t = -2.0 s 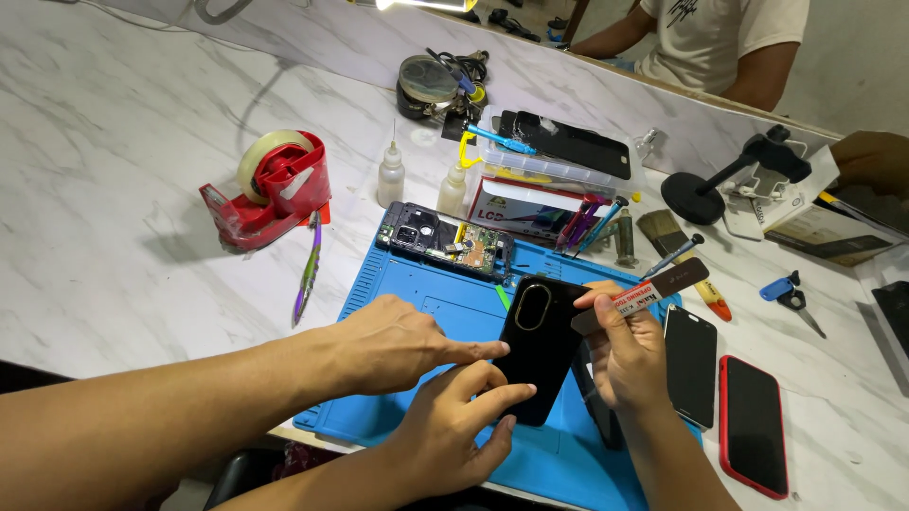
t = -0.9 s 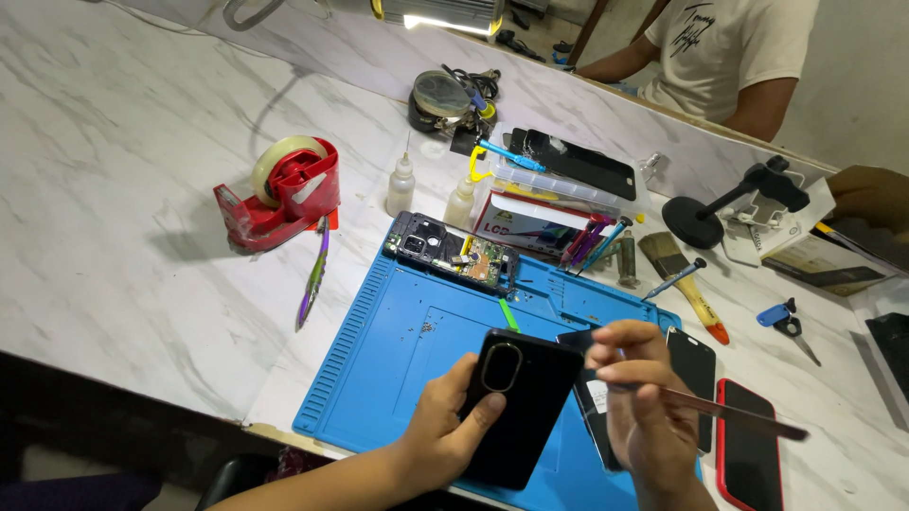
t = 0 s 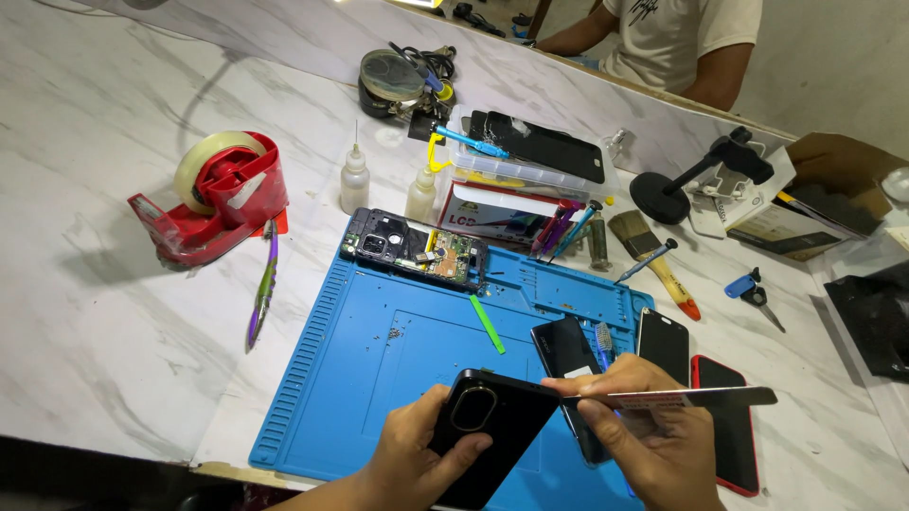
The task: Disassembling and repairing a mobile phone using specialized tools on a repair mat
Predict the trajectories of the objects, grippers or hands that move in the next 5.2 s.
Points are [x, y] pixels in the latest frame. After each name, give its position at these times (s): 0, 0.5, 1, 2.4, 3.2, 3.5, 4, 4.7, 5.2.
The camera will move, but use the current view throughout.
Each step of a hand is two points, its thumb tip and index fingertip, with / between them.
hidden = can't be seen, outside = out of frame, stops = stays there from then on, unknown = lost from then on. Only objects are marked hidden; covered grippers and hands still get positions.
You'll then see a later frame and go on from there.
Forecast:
black smartphone with oval camera ring: [490, 437] [434, 386] [495, 367] [592, 377] [557, 366] [560, 370] [612, 323] [768, 309] [784, 314]
flat metal opening tool with red label: [668, 399] [489, 367] hidden [486, 367] stops
small clear needle-tip bottle: [354, 182] [354, 182] [354, 182] hidden hidden hidden [369, 209] [366, 169] [365, 174]
left hand: [483, 437]/[469, 412] [425, 370]/[415, 334] [464, 367]/[459, 298] [473, 429]/[492, 387] [458, 422]/[477, 377] [454, 419]/[473, 374] [387, 222]/[385, 191] [382, 175]/[366, 146] [373, 187]/[364, 145]
right hand: [582, 399]/[583, 389] [503, 385]/[502, 345] [511, 353]/[495, 328] [641, 370]/[544, 325] [572, 331]/[539, 314] [570, 334]/[537, 327] [628, 302]/[590, 275] [726, 332]/[802, 303] [729, 336]/[810, 320]

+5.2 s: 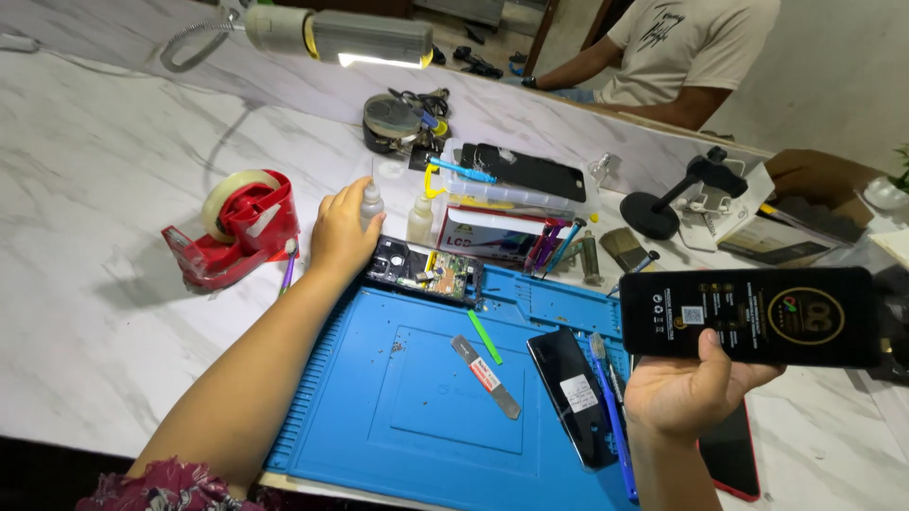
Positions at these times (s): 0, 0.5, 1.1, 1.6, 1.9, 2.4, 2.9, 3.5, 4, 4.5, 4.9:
black smartphone with oval camera ring: [750, 317] [745, 316] [511, 336] [458, 364] [469, 381] [467, 379] [481, 369] [484, 388] [479, 393] stops
flat metal opening tool with red label: [486, 376] [486, 376] hidden hidden hidden [565, 337] [590, 357] [593, 378] [571, 320] [575, 341] [560, 378]
left hand: [378, 218]/[369, 181] [375, 218]/[368, 180] [530, 362]/[478, 253] [477, 345]/[428, 258] [485, 376]/[454, 283] [476, 347]/[483, 319] [470, 338]/[457, 308] [477, 347]/[473, 322] [475, 344]/[471, 322] [479, 350]/[474, 328] [479, 360]/[473, 338]
right hand: [703, 339]/[774, 321] [700, 340]/[775, 321] [516, 360]/[528, 313] [485, 388]/[487, 369] [492, 388]/[482, 359] [545, 332]/[535, 323] [557, 351]/[562, 336] [528, 355]/[536, 349] [515, 318]/[523, 320] [515, 325]/[522, 332] [506, 334]/[517, 343]

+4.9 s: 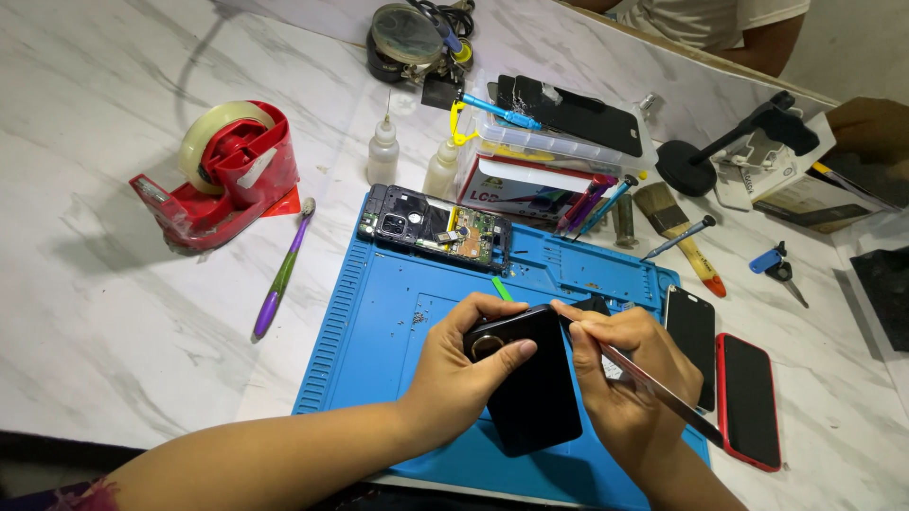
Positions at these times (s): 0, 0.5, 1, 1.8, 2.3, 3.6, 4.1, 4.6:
black smartphone with oval camera ring: [527, 380] [525, 388] [502, 397] [502, 397] [501, 400] [513, 404] stops
flat metal opening tool with red label: [643, 380] [646, 352] [621, 318] [576, 365] [612, 352] [625, 297] [665, 337] [652, 373]
left hand: [531, 346]/[522, 318] [529, 340]/[522, 318] [525, 329]/[515, 312] [523, 331]/[511, 318] [524, 335]/[512, 319] [535, 348]/[526, 325] [541, 355]/[532, 330] [541, 356]/[532, 334]
right hand: [577, 325]/[589, 336] [576, 323]/[585, 333] [563, 308]/[567, 315] [545, 319]/[555, 324] [553, 311]/[557, 314] [576, 308]/[579, 311] [590, 330]/[601, 332] [578, 337]/[589, 337]

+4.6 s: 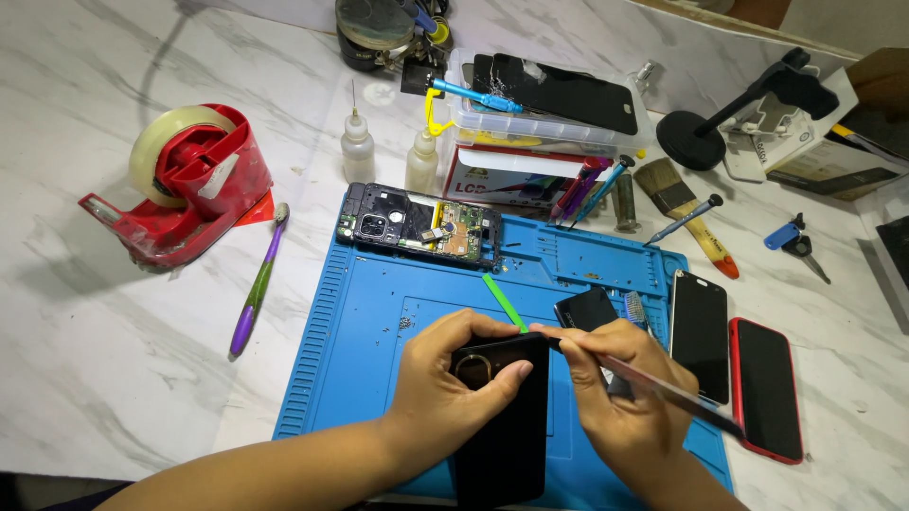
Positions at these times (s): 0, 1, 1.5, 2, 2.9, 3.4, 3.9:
black smartphone with oval camera ring: [503, 420] [498, 422] [504, 425] [505, 429] [493, 436] stops
flat metal opening tool with red label: [646, 382] [638, 319] [633, 315] [668, 369] [652, 355] [638, 319] [659, 360]
left hand: [526, 364]/[514, 340] [524, 365]/[513, 346] [525, 368]/[517, 351] [530, 374]/[524, 352] [523, 379]/[507, 362] [530, 380]/[516, 360] [527, 373]/[517, 351]

